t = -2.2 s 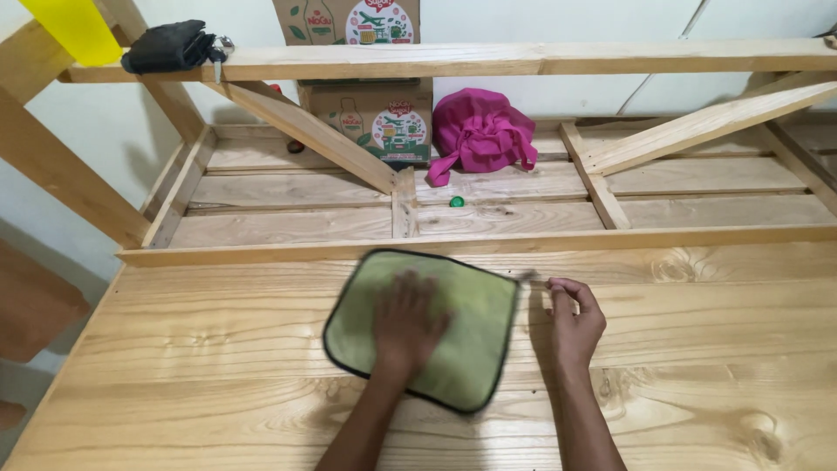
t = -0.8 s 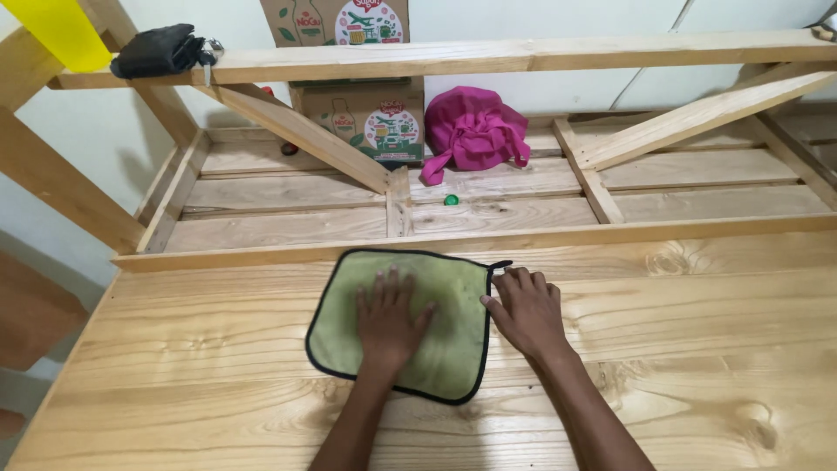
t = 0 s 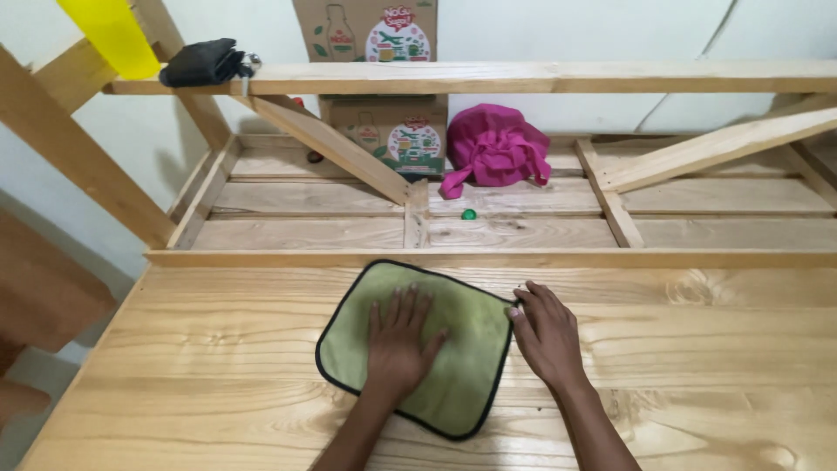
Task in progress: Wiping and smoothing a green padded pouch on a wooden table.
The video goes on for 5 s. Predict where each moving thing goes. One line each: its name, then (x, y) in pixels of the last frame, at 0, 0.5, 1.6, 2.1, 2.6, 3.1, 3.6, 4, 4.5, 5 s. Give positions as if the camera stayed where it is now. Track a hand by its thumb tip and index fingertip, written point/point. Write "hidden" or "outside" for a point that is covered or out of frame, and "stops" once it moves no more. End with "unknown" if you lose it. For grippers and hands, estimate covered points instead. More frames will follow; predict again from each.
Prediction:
green cloth with black trim: (417, 347) (410, 361) (422, 336) (441, 352) (340, 344) (456, 366) (311, 336) (372, 328) (484, 349) (475, 346)
left hand: (444, 332)/(427, 293) (440, 354)/(425, 311) (456, 321)/(429, 286) (471, 343)/(455, 301) (372, 329)/(347, 296) (490, 356)/(471, 314) (340, 316)/(313, 286) (407, 311)/(380, 281) (528, 337)/(505, 297) (506, 335)/(484, 297)
right hand: (514, 311)/(519, 291) (511, 316)/(515, 294) (553, 302)/(547, 298) (551, 306)/(546, 304) (535, 311)/(530, 306) (536, 309)/(532, 306) (534, 311)/(532, 307) (541, 305)/(537, 304) (559, 299)/(554, 298) (558, 299)/(554, 298)

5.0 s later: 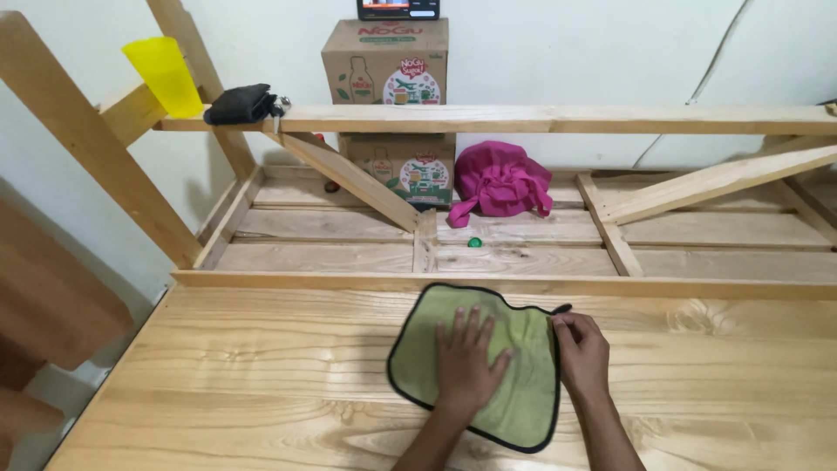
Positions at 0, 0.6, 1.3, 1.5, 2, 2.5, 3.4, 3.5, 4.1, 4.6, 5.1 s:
green cloth with black trim: (479, 365) (363, 350) (500, 372) (463, 367) (353, 345) (477, 365) (384, 348) (409, 348) (538, 371) (522, 378) (478, 360)
left hand: (508, 354)/(488, 318) (391, 331)/(366, 301) (531, 364)/(513, 321) (494, 353)/(475, 315) (382, 326)/(357, 298) (509, 350)/(485, 313) (414, 330)/(387, 301) (438, 329)/(411, 298) (505, 331)/(504, 313) (400, 325)/(393, 299) (395, 323)/(386, 298)
right hand: (558, 321)/(555, 321) (513, 330)/(513, 323) (536, 331)/(533, 319) (538, 332)/(535, 325) (526, 332)/(524, 329) (540, 331)/(536, 324) (530, 331)/(524, 326) (534, 332)/(527, 325) (553, 326)/(551, 319) (492, 362)/(497, 321) (450, 342)/(461, 304)

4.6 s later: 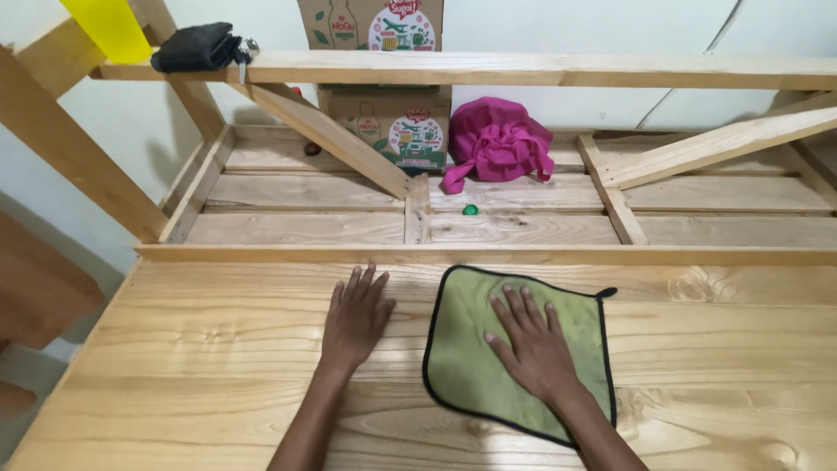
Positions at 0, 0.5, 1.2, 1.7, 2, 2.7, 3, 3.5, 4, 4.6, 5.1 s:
green cloth with black trim: (521, 353) (475, 335) (529, 344) (461, 382) (529, 349) (495, 375) (504, 341) (496, 358) (448, 373) (477, 336) (490, 374)
left hand: (392, 301)/(384, 273) (386, 299)/(376, 272) (382, 296)/(374, 278) (391, 305)/(370, 274) (388, 301)/(371, 276) (390, 307)/(370, 274) (386, 300)/(371, 276) (384, 300)/(370, 275) (379, 296)/(369, 275) stops
right hand: (490, 337)/(495, 295) (445, 317)/(457, 277) (500, 321)/(511, 284) (434, 369)/(433, 323) (500, 327)/(508, 289) (470, 360)/(470, 315) (476, 314)/(488, 278) (468, 343)/(471, 302) (423, 355)/(425, 312) (451, 314)/(462, 277) (462, 362)/(462, 316)

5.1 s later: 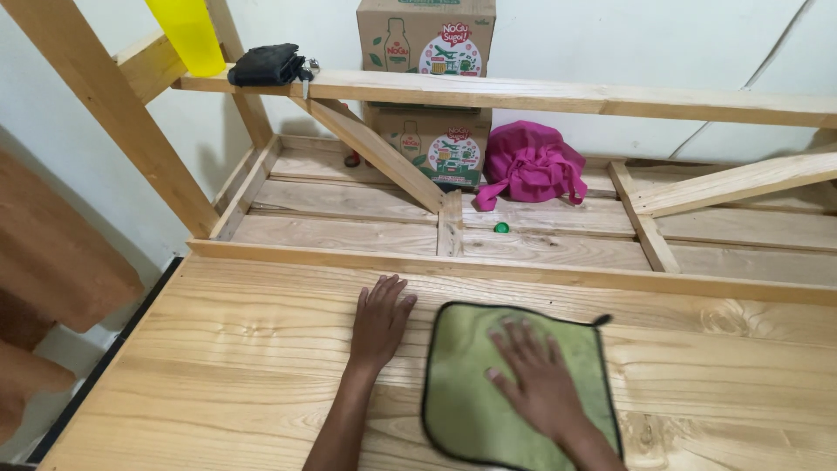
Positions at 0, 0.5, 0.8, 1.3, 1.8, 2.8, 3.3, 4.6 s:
green cloth with black trim: (518, 389) (463, 365) (510, 386) (470, 358) (531, 371) (493, 369) (480, 366) (468, 344)
left hand: (410, 300)/(403, 283) (405, 297)/(400, 281) (408, 298)/(402, 282) (405, 298)/(400, 282) (408, 297)/(401, 282) (437, 318)/(430, 294) (483, 355)/(471, 313) (474, 337)/(458, 298)
right hand: (491, 374)/(492, 329) (434, 348)/(441, 308) (483, 373)/(485, 330) (442, 336)/(454, 299) (503, 350)/(509, 310) (475, 338)/(489, 300) (611, 313)/(604, 307) (643, 325)/(636, 320)

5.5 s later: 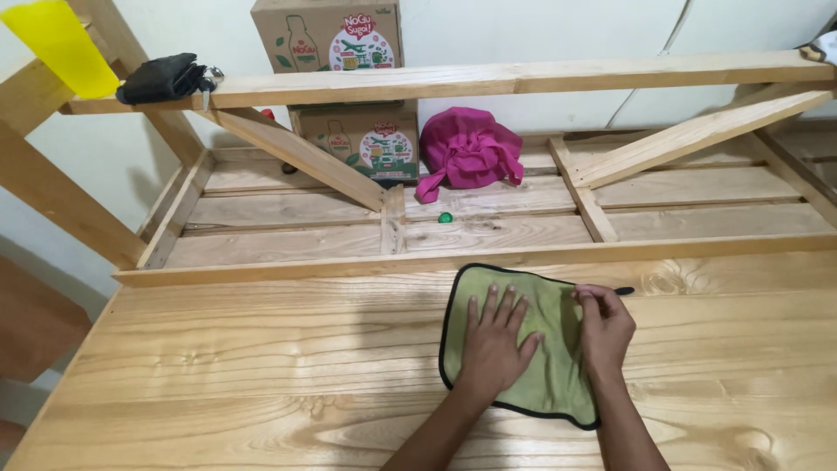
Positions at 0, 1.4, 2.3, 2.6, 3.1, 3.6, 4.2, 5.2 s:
green cloth with black trim: (522, 344) (531, 345) (533, 348) (507, 339) (411, 381) (504, 340) (463, 365) (474, 363)
left hand: (538, 334)/(521, 294) (545, 332)/(527, 290) (401, 329)/(391, 288) (372, 310)/(363, 288) (348, 303)/(345, 291) (360, 310)/(351, 296) (359, 312)/(344, 287) (360, 313)/(344, 289)
right hand: (587, 294)/(580, 289) (567, 300)/(563, 294) (515, 316)/(527, 282) (486, 305)/(498, 272) (380, 368)/(383, 323) (480, 307)/(493, 274) (443, 341)/(448, 301) (454, 341)/(463, 301)

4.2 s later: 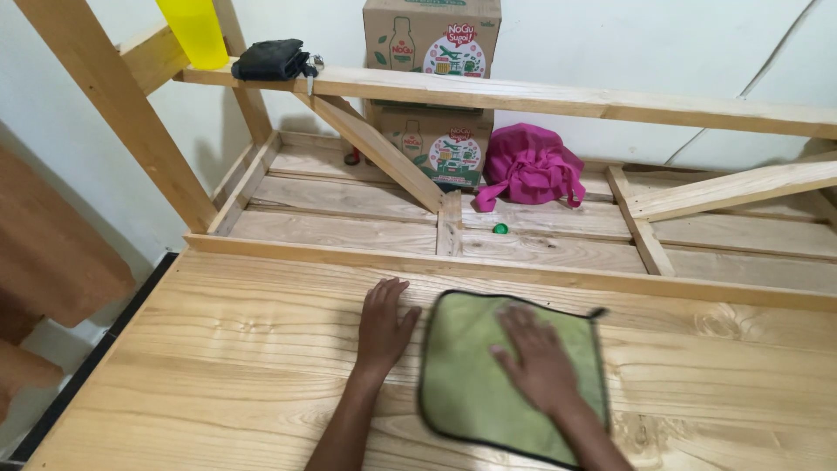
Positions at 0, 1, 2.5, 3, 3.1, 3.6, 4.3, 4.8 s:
green cloth with black trim: (513, 377) (524, 377) (505, 356) (516, 371) (551, 371) (495, 358) (579, 366) (482, 370)
left hand: (416, 308)/(405, 282) (418, 310)/(405, 284) (417, 306)/(403, 282) (412, 303)/(401, 280) (414, 303)/(400, 280) (412, 300)/(401, 281) (419, 307)/(403, 282) (441, 322)/(439, 296)
right hand: (495, 350)/(502, 312) (506, 352)/(517, 314) (488, 325)/(506, 293) (495, 349)/(504, 311) (531, 344)/(540, 307) (472, 331)/(490, 296) (556, 335)/(572, 305) (486, 327)/(498, 291)

